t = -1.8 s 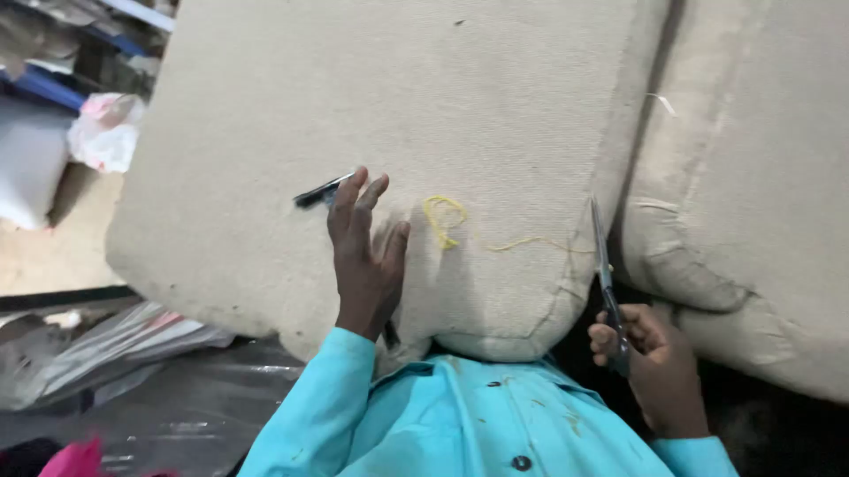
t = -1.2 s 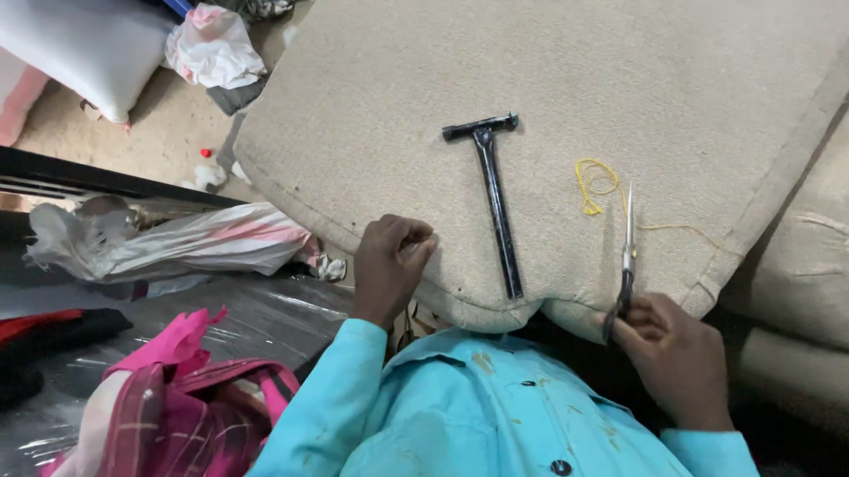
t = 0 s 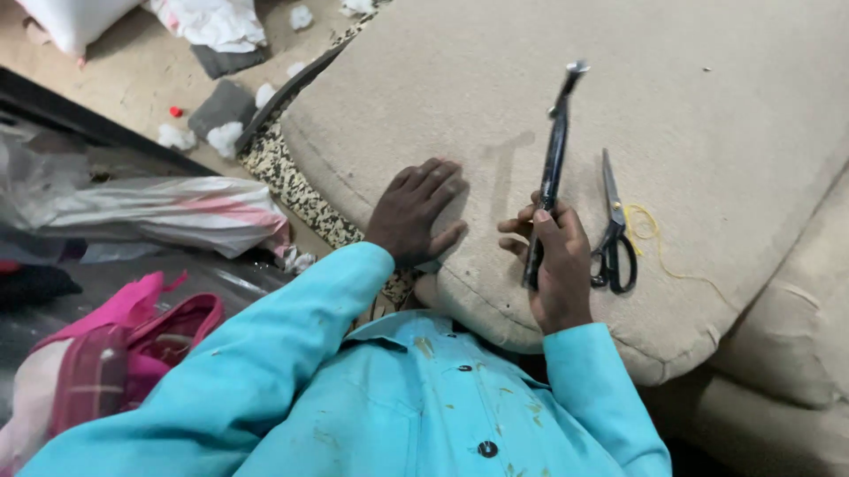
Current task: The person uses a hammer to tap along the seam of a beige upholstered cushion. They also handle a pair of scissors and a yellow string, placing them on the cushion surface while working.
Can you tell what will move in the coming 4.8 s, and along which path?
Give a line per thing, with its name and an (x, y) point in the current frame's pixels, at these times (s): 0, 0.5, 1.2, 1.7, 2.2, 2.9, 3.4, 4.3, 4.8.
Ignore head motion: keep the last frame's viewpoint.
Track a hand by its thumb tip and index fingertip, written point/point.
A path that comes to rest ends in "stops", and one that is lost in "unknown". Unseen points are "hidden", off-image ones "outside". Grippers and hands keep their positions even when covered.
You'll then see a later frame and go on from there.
black metal hammer: (552, 166) (490, 163) (504, 172) (441, 112) (431, 111) (587, 187) (505, 204) (418, 101) (314, 47)
left hand: (469, 226)/(465, 181) (461, 216)/(463, 182) (463, 202)/(461, 175) (408, 136)/(405, 131) (410, 151)/(406, 128) (473, 176)/(416, 121) (473, 180)/(417, 123) (342, 109)/(284, 107) (328, 110)/(285, 106)
right hand: (538, 211)/(533, 198) (511, 172)/(470, 199) (527, 186)/(481, 218) (453, 125)/(420, 144) (440, 126)/(409, 147) (614, 194)/(561, 230) (527, 200)/(506, 247) (449, 112)/(410, 154) (334, 49)/(320, 98)

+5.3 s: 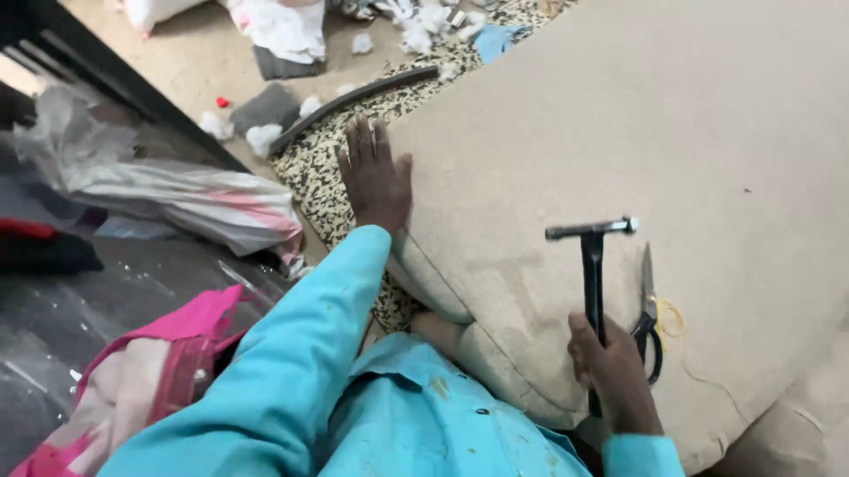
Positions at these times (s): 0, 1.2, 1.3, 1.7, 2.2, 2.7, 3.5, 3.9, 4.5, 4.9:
black metal hammer: (594, 298) (613, 342) (620, 356) (725, 464) (762, 417) outside outside stops
black-handled scissors: (647, 317) (647, 317) (647, 317) (647, 317) (676, 316) (705, 324) (820, 386) stops
yellow string: (671, 322) (671, 322) (671, 322) (671, 322) (685, 339) (721, 342) outside stops
left hand: (410, 156)/(380, 120) (584, 343)/(599, 291) (590, 344)/(601, 285) (615, 357)/(595, 278) (676, 345)/(651, 271) (703, 335)/(676, 276) outside outside outside outside
right hand: (571, 313)/(581, 344) (577, 361)/(574, 381) (586, 370)/(578, 386) (681, 447)/(665, 471) (726, 420)/(715, 437) (824, 447)/(843, 447) outside outside outside outside

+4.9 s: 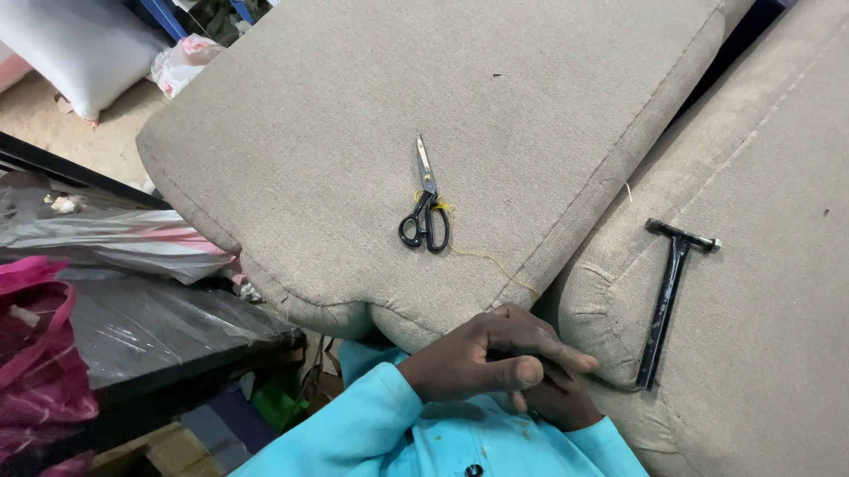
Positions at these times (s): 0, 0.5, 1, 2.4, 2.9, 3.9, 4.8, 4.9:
yellow string: (446, 211) (446, 211) (453, 253) (517, 261) (416, 278) (434, 273) (387, 266) (387, 266)
left hand: (537, 370)/(589, 369) (537, 323)/(556, 310) (444, 247)/(423, 210) (441, 255)/(441, 220) (424, 277)/(418, 289) (329, 243)/(340, 254) (335, 255)/(338, 259) (332, 253)/(336, 259)
right hand: (521, 407)/(531, 440) (492, 337)/(503, 346) (510, 271)/(516, 274) (548, 292)/(545, 294) (480, 294)/(479, 293) (495, 282)/(498, 282) (462, 278)/(464, 274) (465, 277)/(468, 273)

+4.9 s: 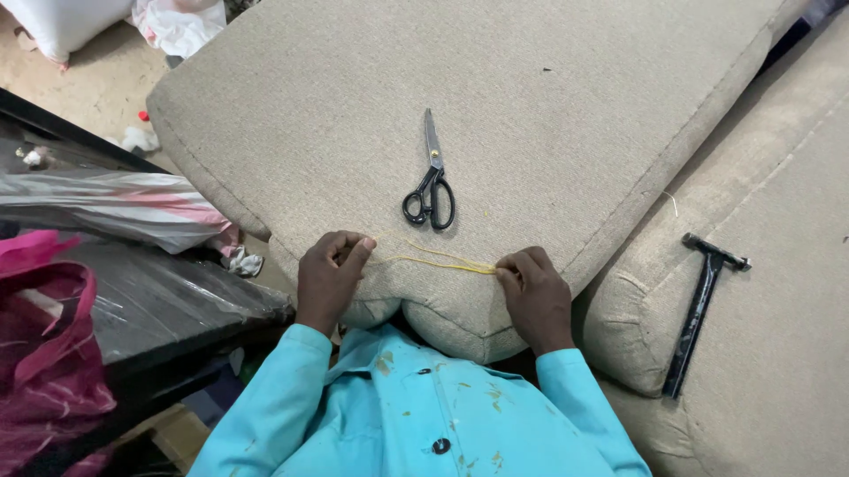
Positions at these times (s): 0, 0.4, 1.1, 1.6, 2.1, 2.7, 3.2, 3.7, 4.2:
yellow string: (444, 262) (452, 266) (438, 269) (445, 266) (451, 264) (417, 258) (437, 264) (438, 270) (397, 264)
left hand: (368, 239)/(369, 245) (373, 249)/(365, 250) (361, 253)/(358, 247) (367, 254)/(356, 255) (368, 245)/(365, 251) (400, 240)/(396, 241) (416, 261)/(421, 239) (423, 268)/(425, 268) (346, 220)/(356, 224)
right hand: (498, 271)/(501, 268) (521, 276)/(524, 276) (514, 284)/(519, 277) (523, 272)/(529, 275) (521, 270)/(527, 271) (436, 264)/(425, 274) (444, 260)/(440, 273) (454, 267)/(454, 283) (462, 280)/(462, 280)

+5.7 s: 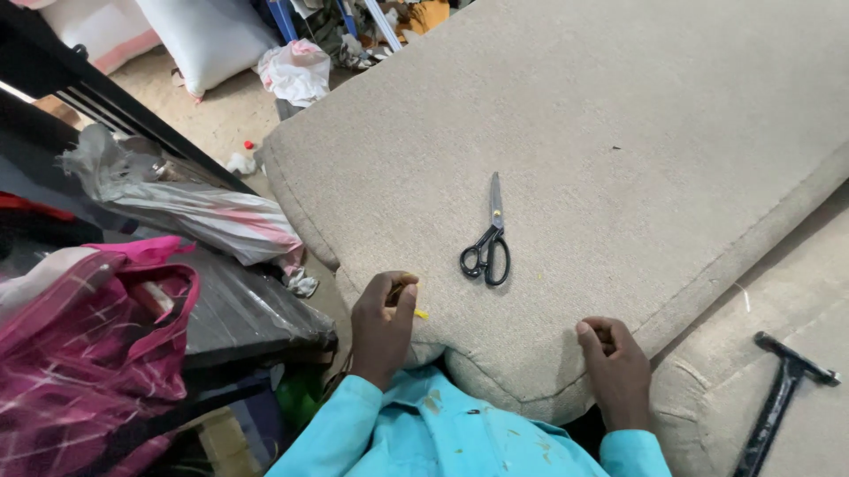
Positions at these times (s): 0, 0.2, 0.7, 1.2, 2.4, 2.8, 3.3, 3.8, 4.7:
black metal hammer: (771, 413) (771, 413) (782, 391) (781, 400) (748, 367) (693, 370) (679, 381) (656, 392) (605, 393)
yellow string: (417, 307) (400, 271) (394, 246) stops
left hand: (409, 289)/(414, 282) (422, 268)/(414, 240) (451, 280)/(423, 244) (447, 276)/(421, 242) (589, 392)/(606, 308) (590, 392)/(603, 309) (586, 389)/(600, 306) (589, 390)/(600, 308) (594, 392)/(600, 306)
right hand: (583, 328)/(581, 327) (575, 321)/(578, 327) (734, 380)/(761, 385) (747, 398)/(771, 403) (719, 407)/(691, 414) (676, 416)/(659, 442) (661, 423)/(643, 452) (643, 427)/(629, 456) (591, 428)/(584, 459)

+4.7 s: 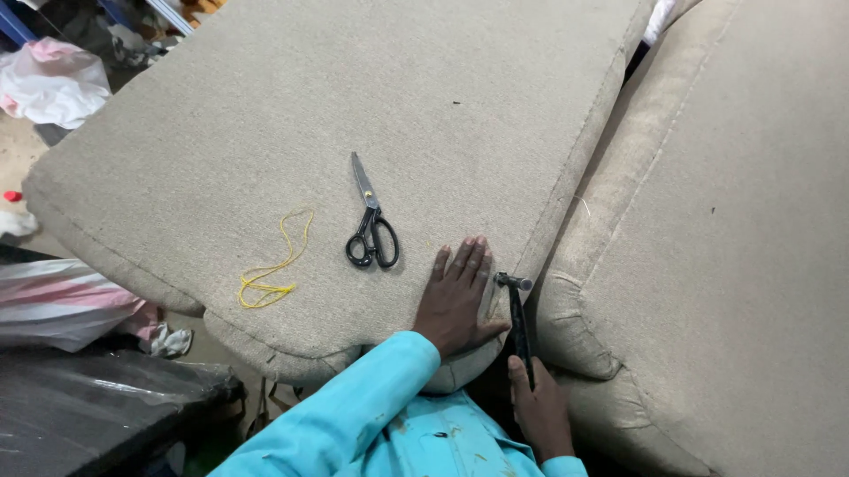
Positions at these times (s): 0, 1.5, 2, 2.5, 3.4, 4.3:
black metal hammer: (519, 327) (518, 327) (518, 327) (515, 327) (565, 327) (608, 345)
large beige upholstered cushion: (378, 122) (378, 122) (378, 122) (378, 122) (390, 124) (395, 118)
left hand: (508, 328)/(490, 253) (507, 327)/(488, 253) (508, 326)/(487, 253) (505, 324)/(486, 253) (499, 354)/(476, 280) (452, 261)/(420, 236)
right hand: (515, 359)/(517, 387) (511, 358)/(510, 385) (510, 358)/(509, 385) (511, 362)/(514, 390) (574, 362)/(567, 376) (613, 377)/(603, 389)

